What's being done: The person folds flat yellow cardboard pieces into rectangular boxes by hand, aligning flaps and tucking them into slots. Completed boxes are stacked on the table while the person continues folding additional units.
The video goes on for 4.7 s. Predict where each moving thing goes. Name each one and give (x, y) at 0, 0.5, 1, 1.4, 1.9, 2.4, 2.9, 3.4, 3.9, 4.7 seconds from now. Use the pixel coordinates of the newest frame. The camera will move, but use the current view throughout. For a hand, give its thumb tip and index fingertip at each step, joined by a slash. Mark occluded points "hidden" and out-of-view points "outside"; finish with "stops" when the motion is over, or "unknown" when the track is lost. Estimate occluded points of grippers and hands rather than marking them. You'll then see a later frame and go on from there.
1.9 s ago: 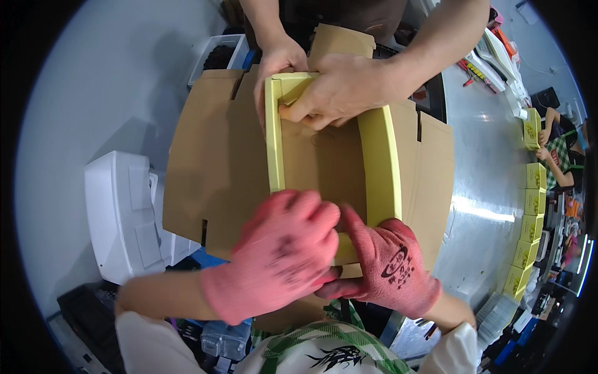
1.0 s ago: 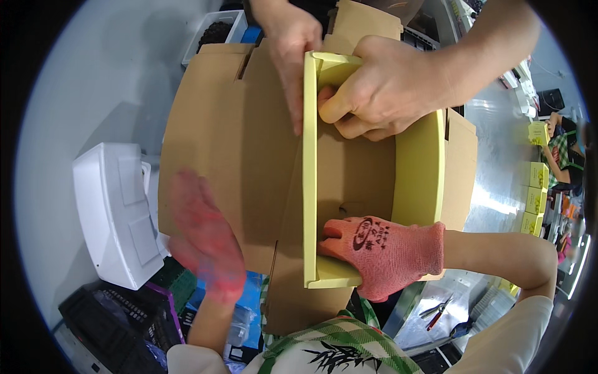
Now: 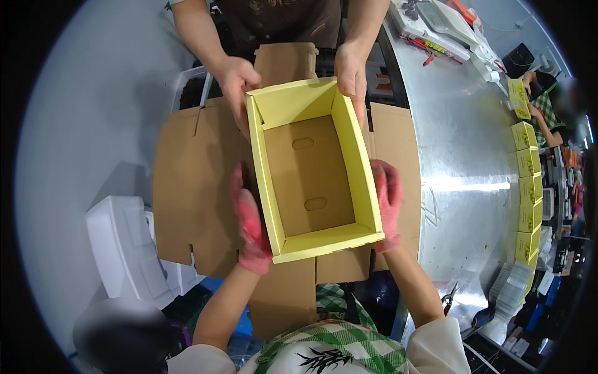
yellow cardboard box: (311, 173) (276, 63) stops
yellow cardboard box: (238, 164) (284, 242) (289, 212) (278, 209) (282, 206) (282, 198) (284, 203) (295, 238) (289, 235) (292, 225)
left hand: (241, 194)/(240, 166) (177, 216)/(159, 213) (170, 244)/(139, 237) (165, 243)/(136, 240) (251, 247)/(225, 210) (220, 221)/(195, 213) (248, 226)/(212, 201) (261, 323)/(282, 296) (259, 296)/(245, 289) (306, 281)/(297, 264)
right hand: (373, 178)/(373, 166) (397, 217)/(410, 202) (391, 219)/(409, 196) (383, 219)/(392, 191) (366, 221)/(365, 194) (351, 215)/(379, 180) (347, 211)/(367, 181) (349, 264)/(333, 247) (373, 292)/(360, 276) (316, 275)/(324, 258)

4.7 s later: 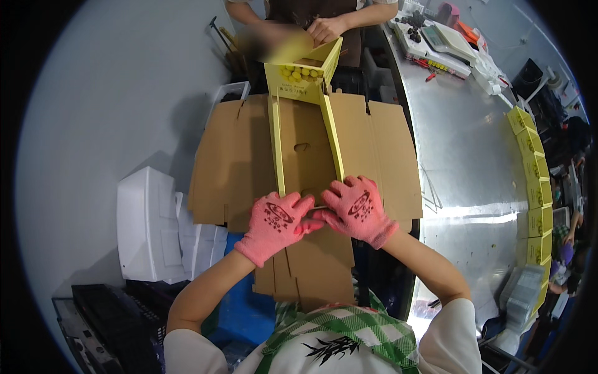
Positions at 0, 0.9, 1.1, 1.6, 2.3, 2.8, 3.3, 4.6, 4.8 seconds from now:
yellow cardboard box: (305, 164) (307, 168) (308, 160) (313, 154) (318, 160) (305, 180) (303, 184) (328, 192) (325, 191)
left hand: (311, 223)/(306, 203) (303, 212)/(300, 210) (305, 211)/(311, 201) (308, 202)/(292, 173) (309, 242)/(300, 220) (329, 265)/(338, 232) (313, 266)/(344, 244) (273, 219)/(278, 199) (276, 221)/(276, 196)
right hand: (320, 214)/(328, 199) (344, 244)/(338, 228) (345, 208)/(347, 182) (347, 210)/(356, 170) (359, 223)/(347, 207) (340, 233)/(361, 191) (324, 242)/(343, 195) (321, 272)/(299, 241) (315, 274)/(288, 241)

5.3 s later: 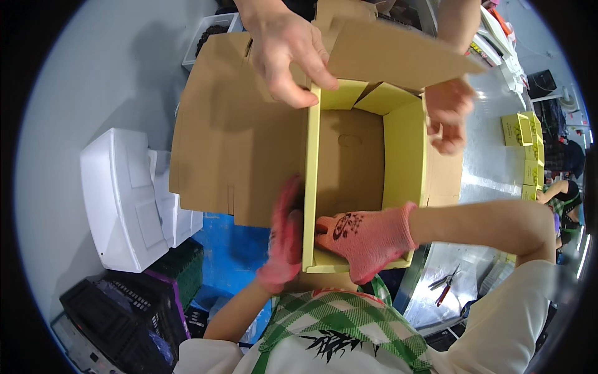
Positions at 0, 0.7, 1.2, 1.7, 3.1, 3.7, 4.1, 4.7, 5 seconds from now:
yellow cardboard box: (357, 176) (343, 151) (326, 141) (324, 127) (506, 120) stops
yellow cardboard box: (276, 150) (276, 150) (276, 150) (276, 150) (341, 174) (344, 138) (350, 132) (362, 132) (388, 129)
left hand: (265, 217)/(270, 176) (287, 203)/(286, 176) (280, 205)/(284, 180) (277, 191)/(278, 165) (201, 157)/(167, 148) (194, 157)/(158, 151) (283, 180)/(260, 148) (268, 149)/(251, 116) (336, 194)/(356, 155)
right hand: (361, 273)/(331, 247) (354, 246)/(351, 229) (378, 248)/(420, 200) (363, 219)/(392, 172) (442, 185)/(456, 178) (438, 190)/(455, 182) (369, 188)/(387, 156) (410, 169)/(424, 139) (387, 164)/(389, 131)

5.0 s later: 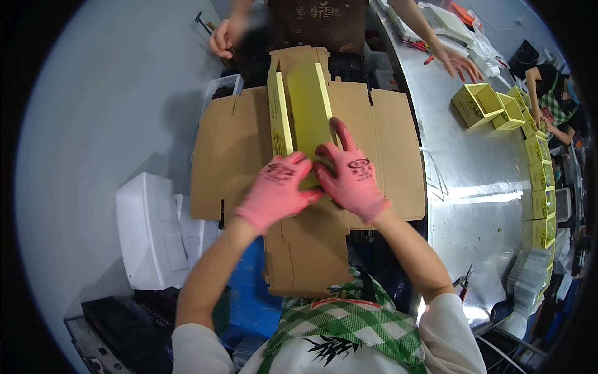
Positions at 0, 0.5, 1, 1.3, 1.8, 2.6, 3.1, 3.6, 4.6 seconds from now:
yellow cardboard box: (304, 136) (304, 142) (307, 126) (312, 128) (315, 127) (314, 136) (313, 156) (312, 156) (317, 146)
left hand: (302, 201)/(310, 167) (276, 210)/(269, 182) (320, 186)/(303, 156) (319, 186)/(299, 162) (293, 185)/(289, 153) (313, 200)/(300, 176) (349, 220)/(355, 198) (344, 214)/(359, 202) (288, 182)/(277, 148)
right hand: (329, 166)/(324, 141) (356, 211)/(355, 184) (330, 179)/(331, 154) (361, 259)/(338, 250) (349, 142)/(359, 117) (349, 187)/(345, 173) (346, 204)/(358, 156) (345, 203)/(352, 156) (327, 221)/(312, 175)

